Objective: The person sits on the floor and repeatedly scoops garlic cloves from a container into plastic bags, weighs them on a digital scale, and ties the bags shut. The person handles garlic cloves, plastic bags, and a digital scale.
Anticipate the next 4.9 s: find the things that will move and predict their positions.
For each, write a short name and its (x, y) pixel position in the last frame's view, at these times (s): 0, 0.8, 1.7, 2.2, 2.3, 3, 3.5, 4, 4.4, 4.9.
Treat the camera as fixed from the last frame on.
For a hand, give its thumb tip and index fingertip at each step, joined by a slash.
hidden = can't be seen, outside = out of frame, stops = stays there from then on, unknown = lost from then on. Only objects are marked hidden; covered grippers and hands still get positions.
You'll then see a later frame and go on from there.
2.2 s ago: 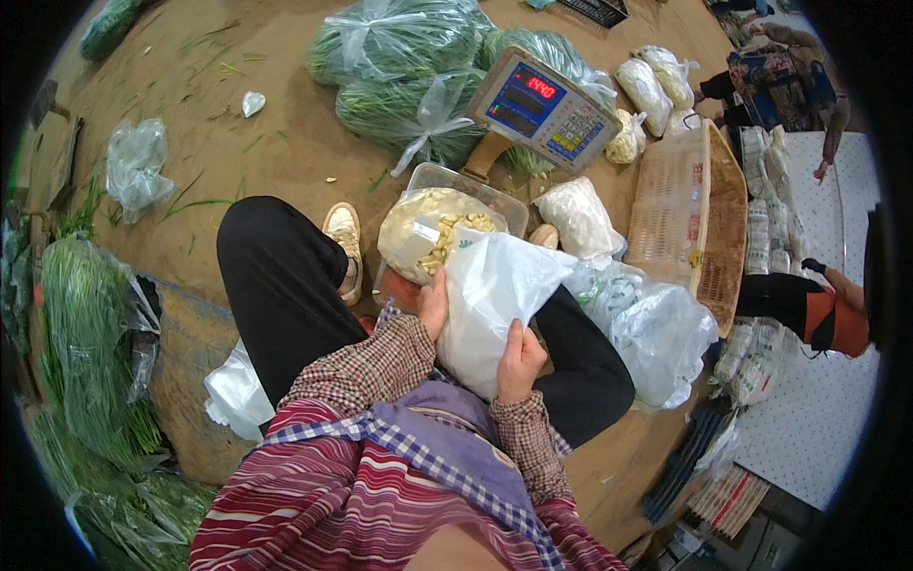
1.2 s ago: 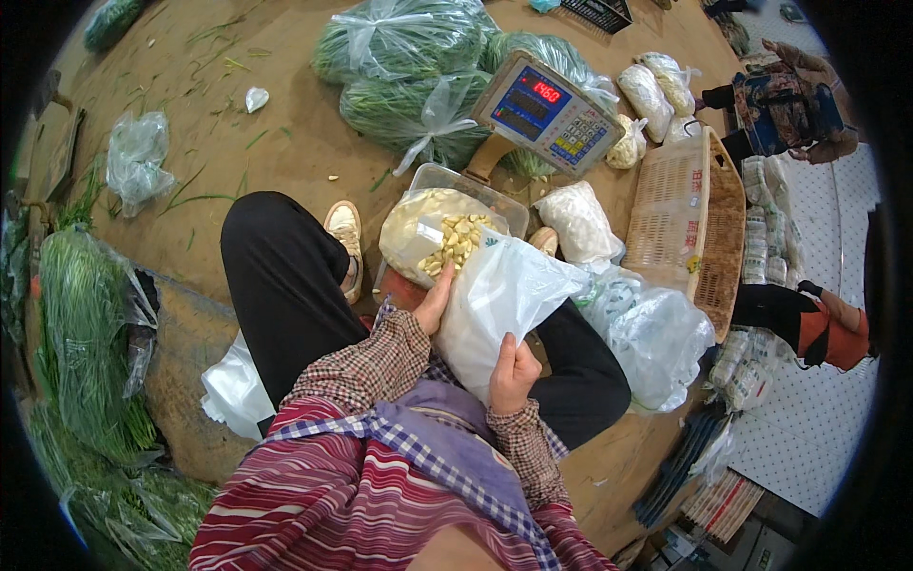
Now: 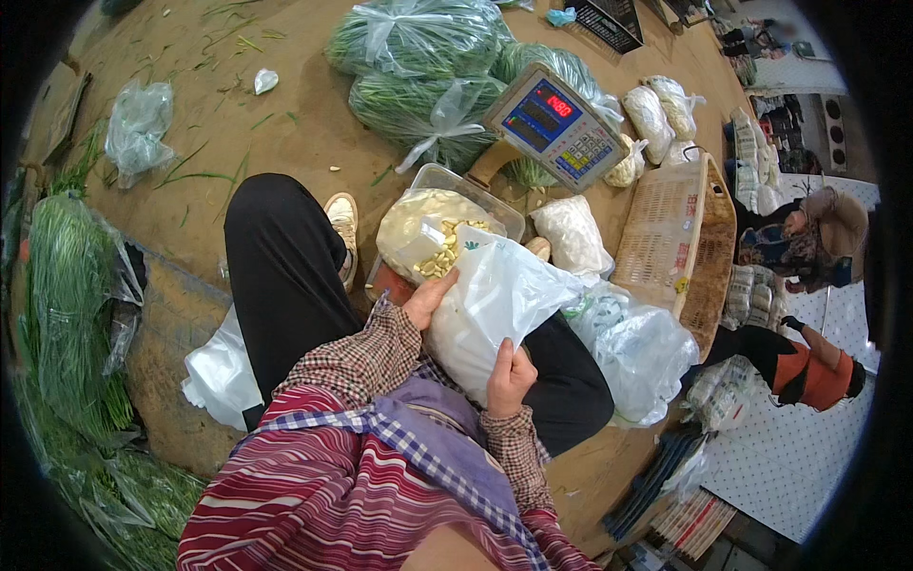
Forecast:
white plastic bag with green print: (492, 305) (492, 312) (490, 316) (496, 318) (497, 320) (500, 312) (393, 139) (336, 146) (347, 147) (347, 147)
clear bag of peeled garlic: (428, 233) (428, 233) (428, 233) (428, 233) (428, 233) (428, 233) (428, 233) (428, 233) (428, 233) (461, 250)
left hand: (456, 271)/(470, 279) (460, 276)/(472, 281) (462, 274)/(475, 276) (474, 278)/(481, 273) (477, 280)/(484, 273) (477, 260)/(485, 254) (353, 98)/(359, 102) (306, 133)/(307, 135) (336, 158)/(312, 150) (402, 234)/(401, 235)
right hand: (508, 342)/(500, 356) (513, 343)/(504, 358) (509, 354)/(501, 363) (515, 364)/(506, 375) (516, 368)/(506, 379) (513, 380)/(504, 379) (500, 273)/(510, 273) (502, 299)/(500, 306) (485, 292)/(495, 294) (488, 280)/(482, 278)

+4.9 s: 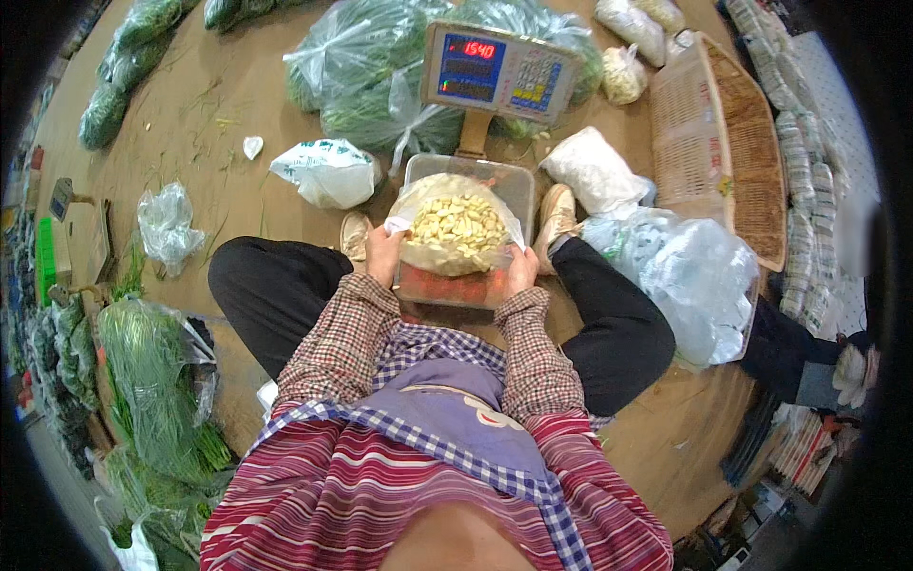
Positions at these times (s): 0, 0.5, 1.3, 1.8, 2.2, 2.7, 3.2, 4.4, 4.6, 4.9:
clear bag of peeled garlic: (454, 226) (462, 315) (451, 187) (451, 187) (451, 187) (452, 192) (451, 432) (413, 446) (377, 452) (411, 447)
left hand: (404, 229)/(406, 230) (375, 149)/(384, 177) (466, 280)/(470, 262) (457, 310)/(461, 302) (438, 199)/(433, 188) (419, 197)/(378, 166) (218, 413)/(186, 401) (390, 385)/(434, 363) (406, 400)/(427, 382) (413, 421)/(417, 430)
right hand: (513, 244)/(508, 244) (616, 190)/(613, 201) (504, 280)/(517, 272) (487, 281)/(493, 276) (463, 213)/(464, 211) (496, 216)/(536, 202) (657, 440)/(676, 429) (472, 387)/(465, 385) (425, 444)/(418, 445) (437, 363)/(406, 367)

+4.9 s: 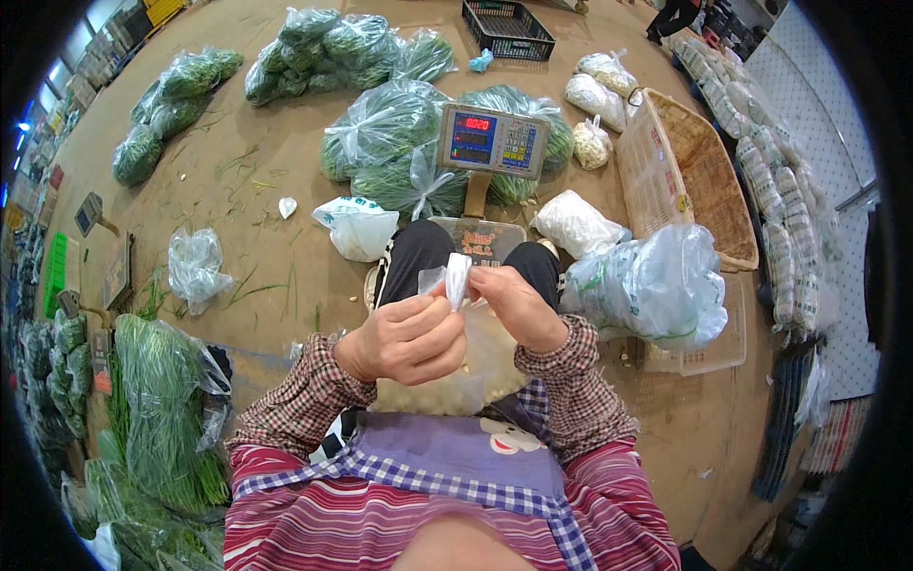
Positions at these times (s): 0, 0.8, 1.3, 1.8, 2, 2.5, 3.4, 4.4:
clear bag of peeled garlic: (449, 368) (465, 359) (453, 340) (467, 325) (466, 336) (479, 333) (476, 350) (475, 338)
left hand: (452, 338)/(458, 332) (434, 348)/(443, 336) (455, 401)/(452, 393) (490, 426)/(466, 428) (473, 439)/(451, 437) (449, 400)/(458, 375) (475, 295)/(491, 285) (462, 327)/(475, 313)
right hand: (471, 276)/(446, 295) (456, 275)/(464, 267) (504, 223)/(508, 228) (505, 202)/(509, 190) (498, 233)/(500, 221) (510, 231)/(522, 223) (500, 307)/(501, 300) (503, 280)/(501, 270)

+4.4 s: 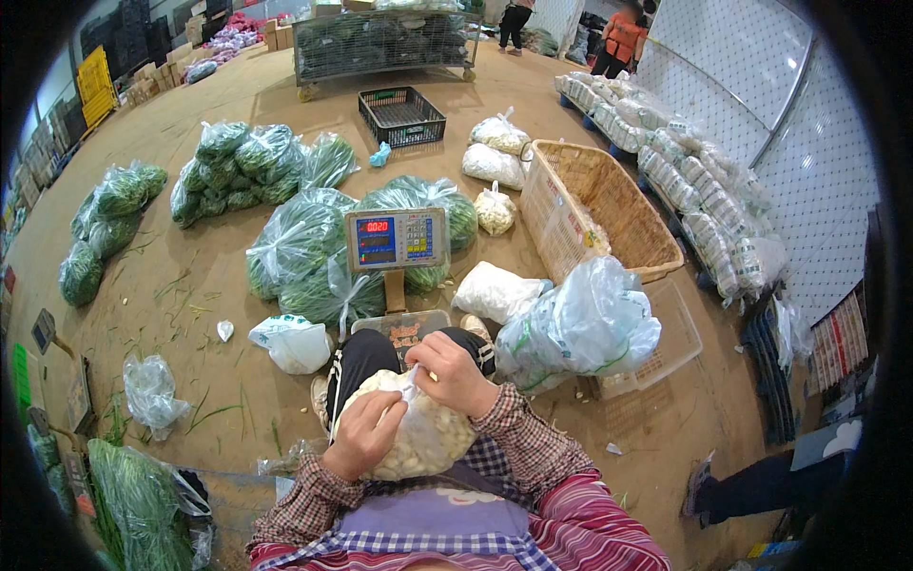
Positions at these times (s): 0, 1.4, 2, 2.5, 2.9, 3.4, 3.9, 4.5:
clear bag of peeled garlic: (409, 425) (447, 391) (505, 246) (496, 195) (483, 258) (447, 355) (433, 369) (375, 363)
left hand: (395, 418)/(401, 404) (447, 366)/(455, 307) (377, 317)/(385, 301) (364, 329)/(371, 314) (413, 363)/(414, 361) (419, 326)/(427, 340) (404, 340)/(409, 337) (347, 344)/(348, 344)
right hand: (422, 368)/(416, 360) (457, 338)/(452, 338) (523, 195)/(522, 206) (532, 155)/(530, 164) (512, 218)/(513, 229) (469, 363)/(465, 369) (397, 366)/(396, 366) (493, 408)/(498, 391)

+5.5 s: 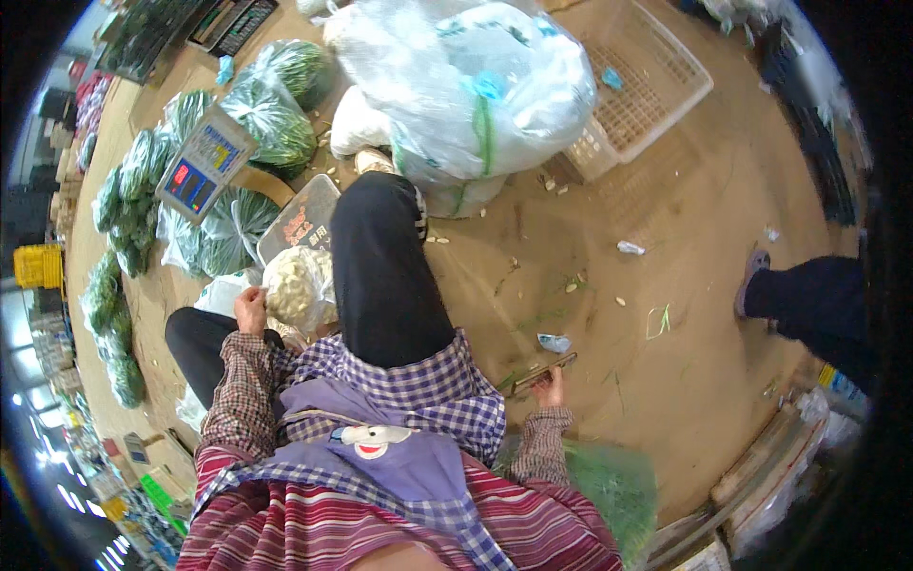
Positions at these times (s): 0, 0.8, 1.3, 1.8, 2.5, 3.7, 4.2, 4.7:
clear bag of peeled garlic: (297, 287) (326, 268) (327, 262) (332, 252) (335, 246) (330, 256) stops
smartphone in green patterned case: (542, 374) (412, 455) (350, 399) hidden hidden hidden hidden hidden
left hand: (261, 292)/(263, 296) (293, 262)/(296, 262) (296, 257)/(300, 258) (302, 249)/(305, 246) (303, 238)/(307, 236) (304, 256)/(307, 250) (299, 259)/(302, 256) (294, 264)/(297, 257)
right hand: (553, 365)/(545, 365) (410, 503)/(399, 428) (376, 423)/(366, 383) (527, 407)/(542, 374) (479, 520)/(486, 481) (468, 444)/(481, 393) (468, 478)/(481, 436) (478, 470)/(484, 440)

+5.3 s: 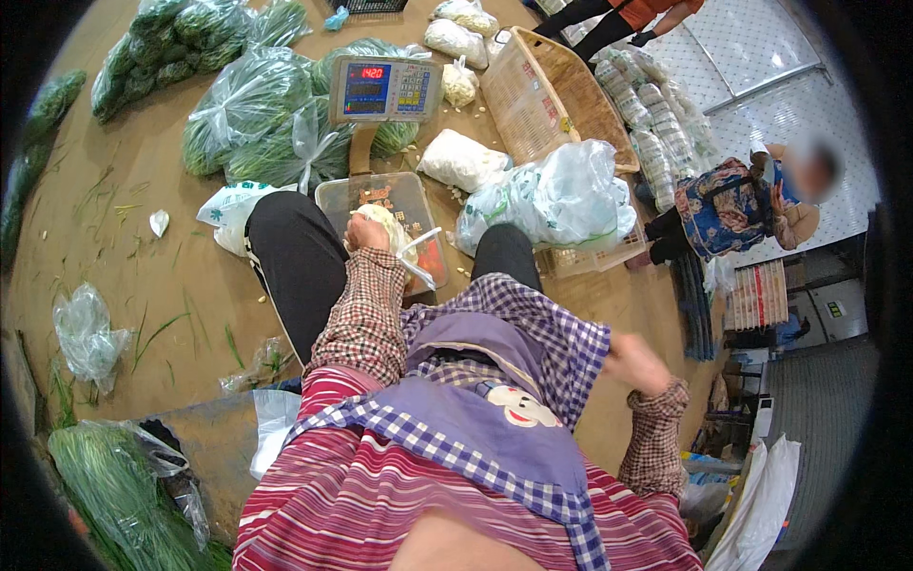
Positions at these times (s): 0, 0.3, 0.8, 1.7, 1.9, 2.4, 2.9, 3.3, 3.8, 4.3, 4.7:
clear bag of peeled garlic: (385, 236) (384, 237) (407, 231) (376, 209) (374, 214) (376, 214) (343, 247) (364, 233) (364, 233) (364, 233) hidden
empty translucent plastic bag: (274, 428) (274, 428) (274, 428) (274, 428) (274, 428) (274, 428) (274, 428) (267, 446) (242, 472) (371, 123) (428, 178)
left hand: (367, 221)/(364, 218) (360, 219)/(359, 220) (388, 217)/(386, 225) (334, 224)/(334, 214) (342, 239)/(337, 227) (383, 264)/(370, 223) (237, 406)/(215, 410) (252, 448)/(247, 447) (309, 452)/(288, 442) (247, 303)/(299, 228) (406, 202)/(400, 204)
right hand: (592, 354)/(590, 347) (586, 260)/(587, 257) (450, 217)/(447, 220) (389, 227)/(389, 219) (394, 223)/(393, 217) (397, 230)/(401, 231) (370, 230)/(363, 206) (318, 194)/(311, 173) (278, 460)/(271, 454) (459, 67)/(424, 78) (477, 140)/(478, 130)

